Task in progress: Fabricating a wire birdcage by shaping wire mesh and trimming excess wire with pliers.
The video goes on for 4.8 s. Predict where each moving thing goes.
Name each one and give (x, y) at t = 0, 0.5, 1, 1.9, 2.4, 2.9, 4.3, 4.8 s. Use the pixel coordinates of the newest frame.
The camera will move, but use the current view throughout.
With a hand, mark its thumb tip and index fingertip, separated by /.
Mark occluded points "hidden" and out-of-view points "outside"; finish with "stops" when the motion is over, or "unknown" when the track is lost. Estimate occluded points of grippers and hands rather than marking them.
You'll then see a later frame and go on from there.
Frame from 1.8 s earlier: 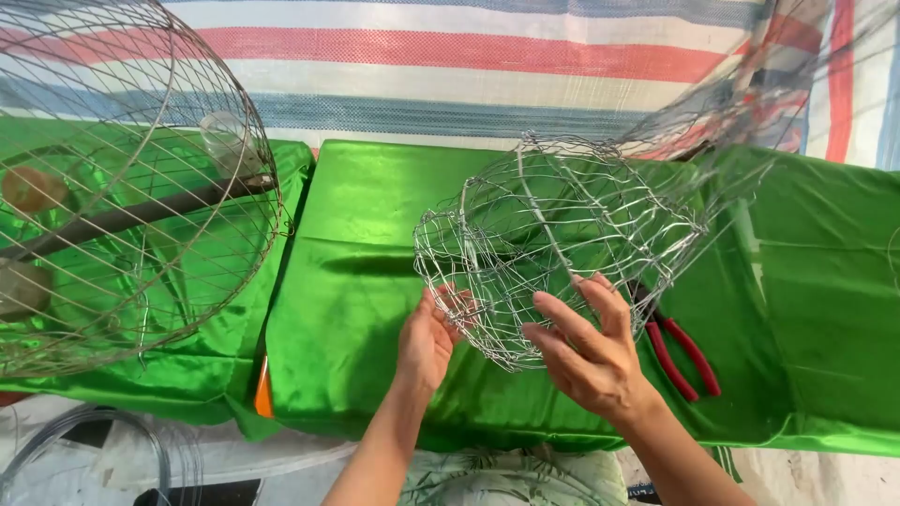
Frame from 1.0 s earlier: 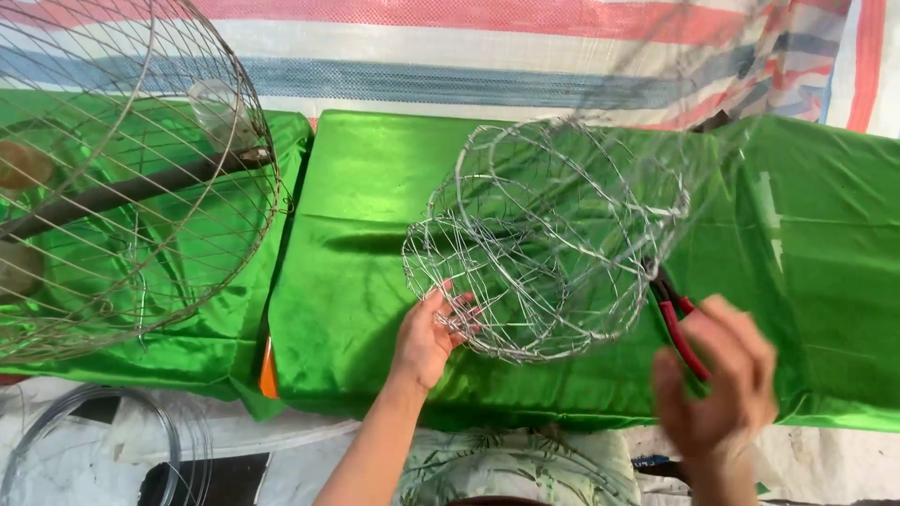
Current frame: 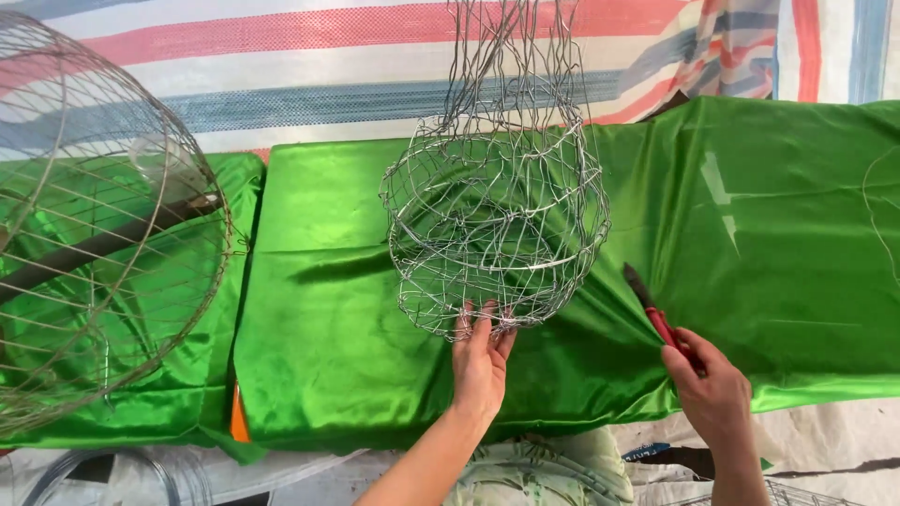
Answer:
small silver wire cage: (496, 225) (509, 229) (515, 233) (513, 234) (520, 238) (511, 234) (543, 233) (537, 232)
red-handled pliers: (657, 318) (676, 368) (589, 413) (559, 342) (554, 337) (581, 343) (539, 299) (541, 305)
left hand: (489, 319)/(476, 300) (510, 329)/(518, 327) (456, 345)/(458, 335) (499, 357)/(499, 328) (502, 361)/(501, 337) (499, 355)/(498, 337) (498, 362)/(505, 345) (494, 364)/(503, 349)
right hand: (670, 351)/(677, 334) (701, 426)/(652, 381) (601, 442)/(572, 414) (567, 384)/(584, 335) (603, 380)/(579, 340) (594, 382)/(587, 344) (601, 361)/(595, 339) (606, 382)/(589, 329)

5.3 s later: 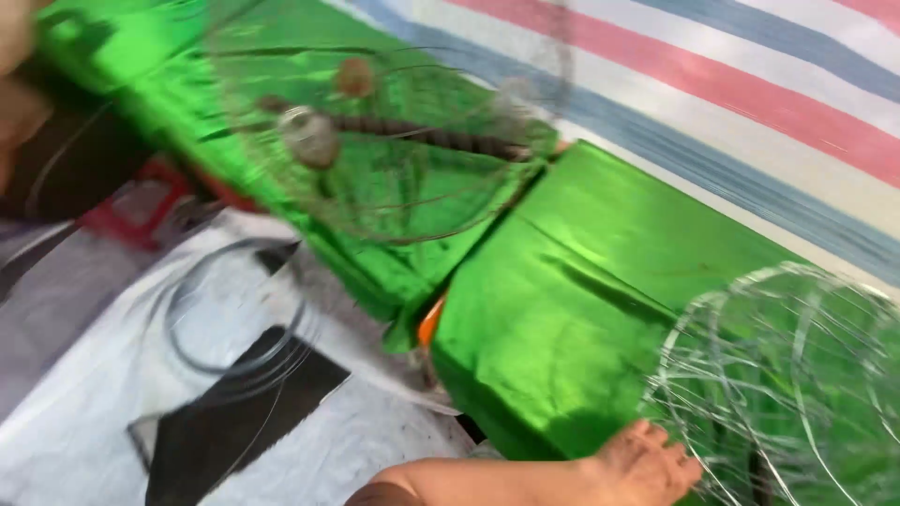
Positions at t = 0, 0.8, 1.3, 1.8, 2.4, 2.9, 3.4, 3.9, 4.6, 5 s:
small silver wire cage: (787, 394) (696, 331) (677, 324) (624, 304) (661, 329) (691, 356) (699, 355) (698, 349) (720, 318) (703, 297)
red-handled pliers: (761, 481) (708, 479) (697, 467) (692, 459) (695, 462) (688, 442) (699, 474) (697, 445) outside (803, 472)
left hand: (663, 492)/(674, 468) (622, 431)/(625, 413) (612, 431)/(618, 416) (581, 417)/(587, 393) (612, 434)/(602, 423) (599, 434)/(598, 423) (603, 427)/(608, 421) (611, 432)/(607, 419) (652, 404)/(635, 400) (599, 299)/(588, 325)
right hand: (690, 468)/(701, 434) outside/(709, 465) (671, 488)/(677, 475) (677, 486)/(669, 463) (681, 484)/(692, 450) (699, 472)/(689, 468) (693, 490)/(692, 505) (705, 472)/(698, 492) outside (780, 487)/(816, 471)

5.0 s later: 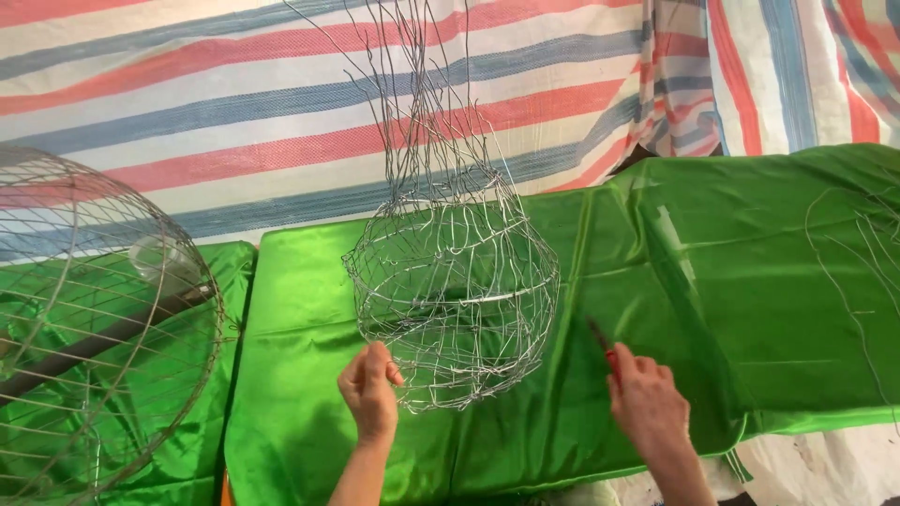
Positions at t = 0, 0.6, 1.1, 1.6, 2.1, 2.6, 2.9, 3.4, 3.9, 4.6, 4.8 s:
small silver wire cage: (454, 292) (458, 291) (486, 279) (474, 298) (468, 295) (468, 274) (466, 270) (467, 281) (463, 296) (471, 322) (482, 323)
red-handled pliers: (610, 357) (608, 390) stops
left hand: (381, 350)/(392, 374) (357, 339)/(378, 365) (370, 295)/(393, 317) (346, 298)/(348, 292) (402, 389)/(407, 377) (421, 384)/(416, 369) (440, 384)/(409, 363) (431, 379)/(419, 382) (430, 364)/(417, 356) (495, 348)/(486, 327) (501, 357)/(504, 339)
right hand: (607, 379)/(620, 348) (572, 356)/(570, 318) (563, 375)/(562, 345) (533, 399)/(538, 362) (524, 392)/(539, 342) (514, 376)/(536, 325) (503, 381)/(527, 329) (504, 388)/(528, 337) (510, 399)/(532, 349) (559, 432)/(556, 408) (575, 405)/(567, 386)

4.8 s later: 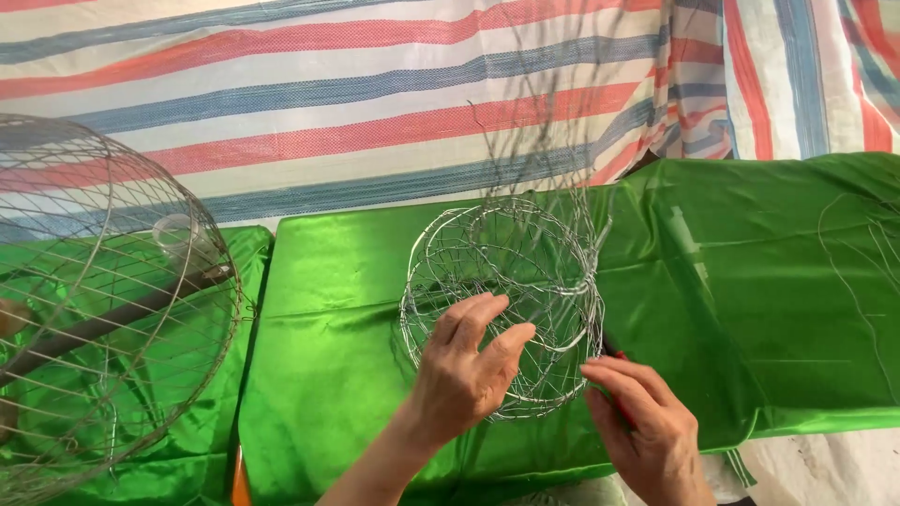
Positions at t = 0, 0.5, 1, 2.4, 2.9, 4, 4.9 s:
small silver wire cage: (502, 306) (512, 307) (503, 308) (491, 275) (507, 279) (529, 304) (531, 308)
red-handled pliers: (616, 360) (616, 360) (614, 363) (630, 442) (639, 441) outside outside
left hand: (520, 341)/(524, 322) (534, 349)/(525, 322) (479, 326)/(445, 278) (489, 314)/(469, 322) (524, 344)/(500, 342) (576, 442)/(544, 424) (589, 439)/(554, 420)
right hand: (590, 393)/(583, 374) (611, 406)/(631, 382) (606, 384)/(629, 393) outside/(636, 450) outside/(616, 468) outside outside

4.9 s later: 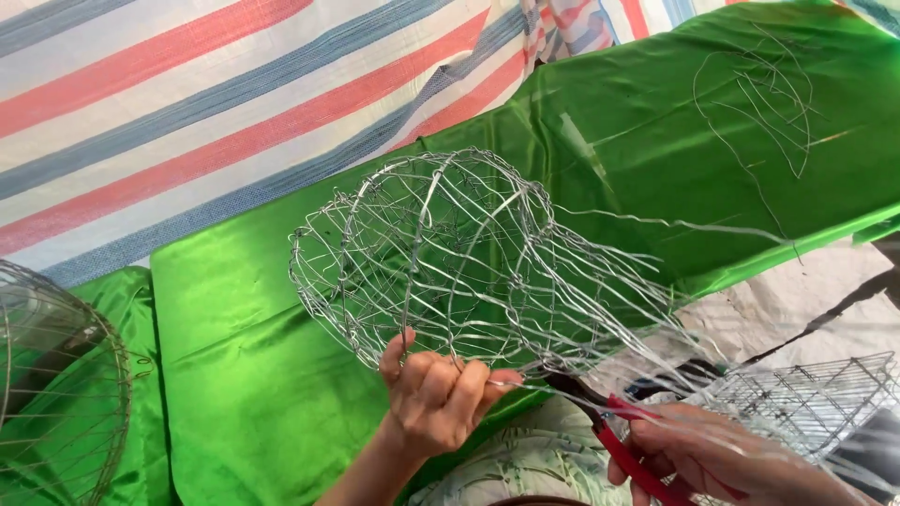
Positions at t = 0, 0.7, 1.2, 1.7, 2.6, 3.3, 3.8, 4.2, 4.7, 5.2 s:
small silver wire cage: (425, 267) (396, 250) (385, 243) (369, 240) (367, 244) (372, 245) (366, 248) (369, 246) (386, 241) (370, 240)
red-handled pliers: (616, 426) (591, 370) (575, 349) (537, 335) (524, 321) (520, 321) (508, 311) (528, 302) (555, 301) (544, 348)
left hand: (514, 379)/(479, 372) (459, 308)/(433, 311) (444, 288)/(419, 295) (399, 266)/(381, 279) (381, 256)/(364, 268) (374, 261)/(358, 273) (356, 252)/(342, 271) (370, 256)/(354, 274) (393, 269)/(373, 281) (346, 253)/(331, 271)
right hand: (641, 427)/(614, 433) (594, 374)/(594, 409) (579, 372)/(594, 394) (541, 365)/(565, 379) (529, 349)/(543, 351) (535, 334)/(512, 345) (515, 324)/(528, 341) (542, 306)/(531, 326) (572, 297)/(559, 322) (564, 372)/(531, 368)

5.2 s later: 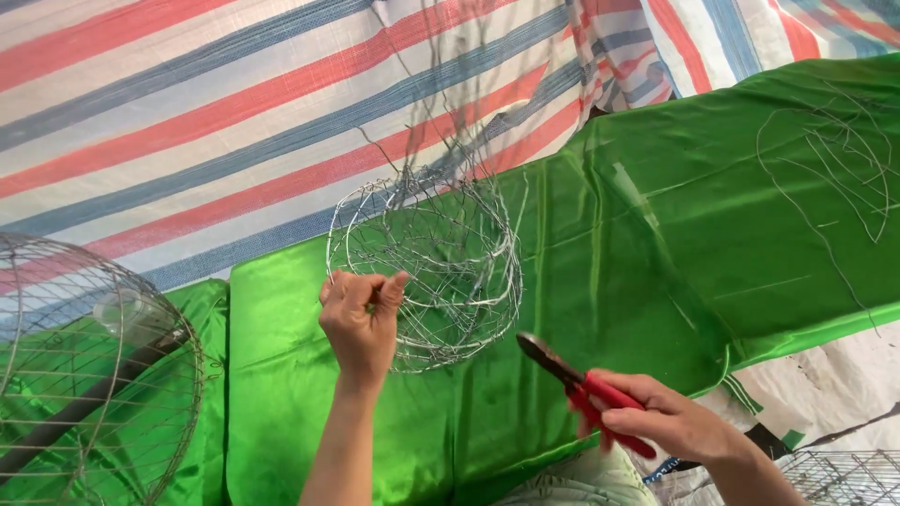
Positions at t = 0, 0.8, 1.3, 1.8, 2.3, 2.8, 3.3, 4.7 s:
small silver wire cage: (426, 273) (407, 279) (409, 282) (406, 289) (395, 292) (438, 291) (433, 297) (439, 309)
red-handled pliers: (584, 392) (582, 333) (556, 339) (555, 384) stops
left hand: (404, 283)/(388, 298) (366, 281)/(362, 285) (364, 287)/(364, 294) (361, 289)/(361, 295) (319, 303)/(328, 310) (346, 275)/(360, 275) (428, 304)/(403, 294) (427, 271)/(414, 239)
right hand: (603, 419)/(569, 410) (587, 358)/(594, 341) (548, 338)/(548, 316) (473, 304)/(455, 286) (454, 272)/(450, 235) (458, 285)/(459, 279) (470, 291)/(465, 278) (436, 271)/(446, 267)

